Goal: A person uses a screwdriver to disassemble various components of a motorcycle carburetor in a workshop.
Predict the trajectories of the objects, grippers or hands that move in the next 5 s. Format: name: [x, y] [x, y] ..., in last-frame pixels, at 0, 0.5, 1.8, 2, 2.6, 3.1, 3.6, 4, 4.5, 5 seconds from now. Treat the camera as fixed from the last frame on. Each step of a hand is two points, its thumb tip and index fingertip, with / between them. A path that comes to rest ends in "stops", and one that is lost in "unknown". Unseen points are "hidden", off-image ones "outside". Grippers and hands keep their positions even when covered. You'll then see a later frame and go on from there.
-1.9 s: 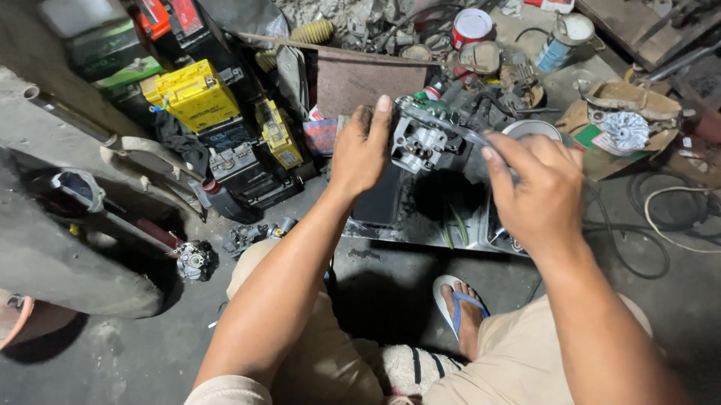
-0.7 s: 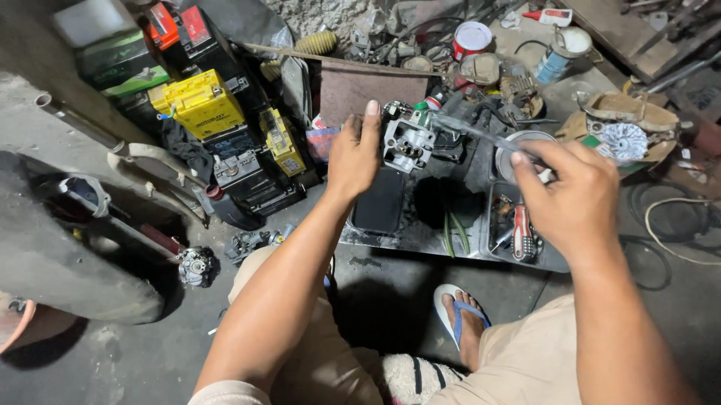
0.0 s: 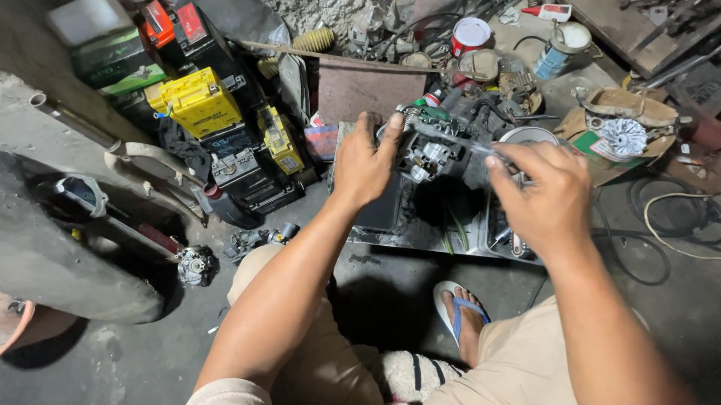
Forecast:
silver metal carburetor body: [427, 146] [423, 145] [421, 147] [420, 147] [404, 137] [411, 140] [418, 145] [403, 137] [417, 143] [418, 144]
left hand: [396, 123]/[362, 112] [386, 116]/[361, 116] [382, 116]/[364, 117] [382, 117]/[366, 119] [364, 107]/[369, 110] [372, 109]/[371, 115] [380, 115]/[369, 120] [363, 106]/[368, 111] [380, 111]/[366, 125] [381, 112]/[369, 128]

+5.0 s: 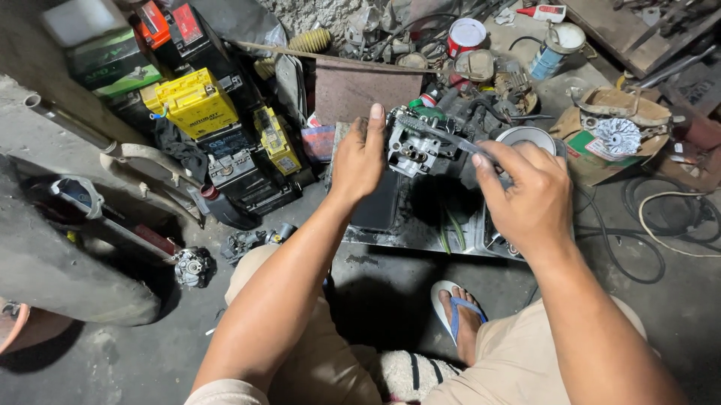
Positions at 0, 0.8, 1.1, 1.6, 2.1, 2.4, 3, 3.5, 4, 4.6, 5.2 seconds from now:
silver metal carburetor body: [416, 142] [415, 141] [393, 128] [406, 136] [405, 136] [402, 133] [401, 133] [400, 133] [401, 134] [398, 134] [395, 133]
gray translucent toothbrush: [461, 144] [461, 146] [478, 139] [470, 141] [494, 127] [494, 128] [490, 132] [489, 130] [496, 125] [493, 128] [490, 131]
left hand: [379, 110]/[367, 126] [380, 109]/[369, 127] [352, 96]/[360, 106] [369, 104]/[363, 113] [368, 104]/[368, 109] [363, 103]/[369, 105] [361, 102]/[369, 104] [359, 102]/[369, 107] [362, 102]/[371, 107] [358, 100]/[368, 108] [354, 101]/[360, 106]
right hand: [479, 160]/[479, 149] [479, 161]/[480, 152] [497, 155]/[499, 145] [490, 155]/[491, 144] [514, 143]/[518, 132] [518, 141]/[521, 133] [513, 145]/[513, 138] [513, 144]/[515, 137] [519, 140]/[523, 133] [515, 143]/[518, 135] [514, 143]/[517, 135]

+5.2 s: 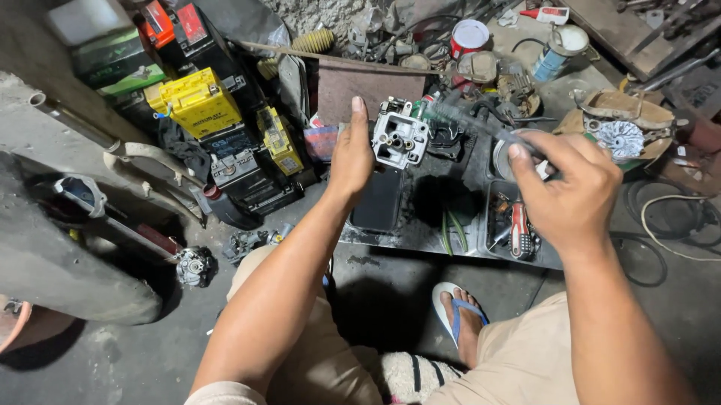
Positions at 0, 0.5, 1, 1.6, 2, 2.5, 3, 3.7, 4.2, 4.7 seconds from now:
silver metal carburetor body: [399, 134] [394, 128] [398, 130] [400, 133] [418, 142] [399, 133] [412, 137] [400, 139] [412, 147] [405, 143]
gray translucent toothbrush: [495, 133] [481, 142] [482, 143] [492, 134] [467, 156] [498, 143] [448, 179] [464, 173] [457, 187] [489, 170]
left hand: [358, 101]/[363, 107] [351, 102]/[352, 148] [358, 102]/[386, 138] [359, 104]/[362, 160] [388, 117]/[353, 116] [363, 101]/[363, 109] [380, 109]/[350, 117] [371, 102]/[372, 150] [408, 121]/[366, 126] [379, 105]/[374, 151]
right hand: [518, 145]/[521, 137] [505, 157]/[506, 148] [504, 159]/[505, 149] [514, 150]/[517, 142] [484, 169]/[484, 155] [524, 164]/[526, 155] [463, 195]/[466, 185] [484, 189]/[488, 178] [467, 198]/[474, 199] [514, 190]/[523, 183]

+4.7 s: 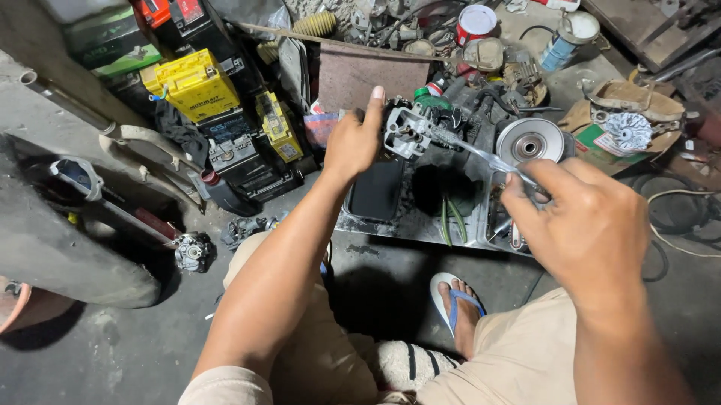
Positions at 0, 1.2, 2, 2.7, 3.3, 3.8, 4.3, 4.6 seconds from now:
silver metal carburetor body: [406, 129] [401, 99] [395, 93] [402, 97] [415, 110] [418, 114] [424, 121] [425, 127]
gray translucent toothbrush: [491, 159] [441, 160] [490, 122] [499, 125] [502, 123] [505, 123] [508, 123] [485, 134]
left hand: [380, 90]/[374, 137] [373, 81]/[390, 118] [379, 88]/[370, 119] [389, 95]/[373, 125] [410, 112]/[379, 124] [413, 115]/[384, 122] [423, 124]/[380, 112] [430, 136]/[392, 118]
right hand: [517, 179]/[526, 172] [459, 178]/[460, 171] [510, 141]/[515, 132] [519, 141]/[518, 135] [524, 138]/[524, 126] [527, 137]/[536, 127] [528, 132]/[535, 125] [506, 145]/[512, 134]

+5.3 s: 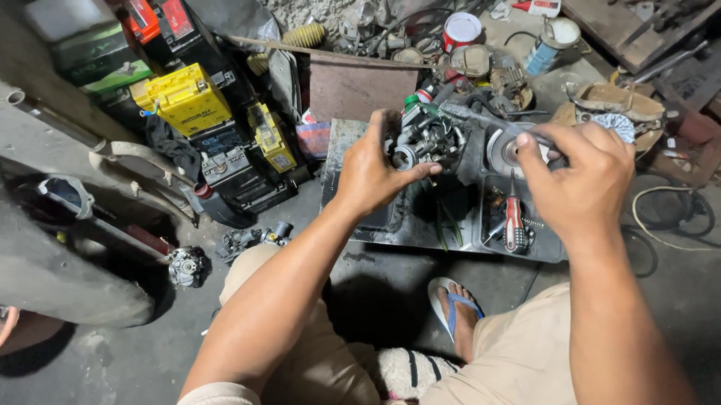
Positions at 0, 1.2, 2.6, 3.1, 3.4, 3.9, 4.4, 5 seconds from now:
silver metal carburetor body: [425, 142] [428, 143] [372, 111] [377, 114] [399, 129] [397, 129] [392, 127] [389, 123]
gray translucent toothbrush: [502, 129] [505, 123] [476, 141] [465, 144] [457, 143] [447, 147] [458, 153] [462, 148]
left hand: [437, 170]/[387, 115] [441, 181]/[405, 102] [333, 105]/[382, 111] [352, 117]/[380, 119] [369, 112]/[403, 140] [366, 120]/[407, 146] [361, 122]/[376, 136] [360, 119]/[381, 134]
right hand: [527, 138]/[535, 131] [529, 132]/[538, 126] [497, 151]/[506, 144] [484, 153]/[493, 144] [474, 153]/[481, 147] [465, 162]/[466, 155] [476, 167]/[483, 156] [479, 162]/[485, 157]

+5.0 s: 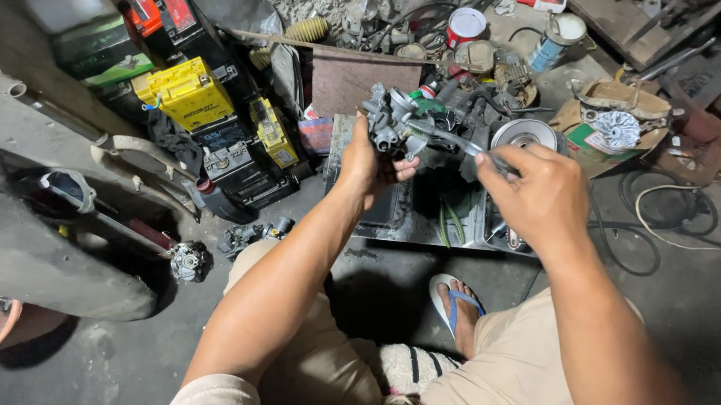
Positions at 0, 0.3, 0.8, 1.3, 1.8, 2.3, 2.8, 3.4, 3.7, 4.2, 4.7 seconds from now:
silver metal carburetor body: [393, 120] [394, 121] [384, 119] [388, 119] [400, 121] [402, 123] [411, 134] [411, 132] [408, 131] stops
gray translucent toothbrush: [466, 146] [465, 147] [463, 142] [451, 158] [456, 150] [452, 162] [459, 146] [455, 157] [460, 155] [464, 151] [451, 148]
left hand: [363, 116]/[384, 131] [361, 112]/[398, 139] [354, 113]/[395, 135] [355, 110]/[396, 134] [367, 110]/[394, 136] [376, 106]/[389, 135] [383, 111]/[412, 147] [382, 112]/[409, 150] [378, 114]/[408, 150] [373, 113]/[406, 135] [374, 114]/[409, 147]
right hand: [484, 160]/[490, 155] [484, 164]/[489, 161] [484, 160]/[489, 150] [469, 170]/[479, 167] [475, 166]/[478, 161] [468, 176]/[480, 171] [477, 156]/[486, 145] [473, 168]/[482, 161] [477, 165]/[486, 160] [482, 164]/[490, 156] [470, 165]/[472, 163]

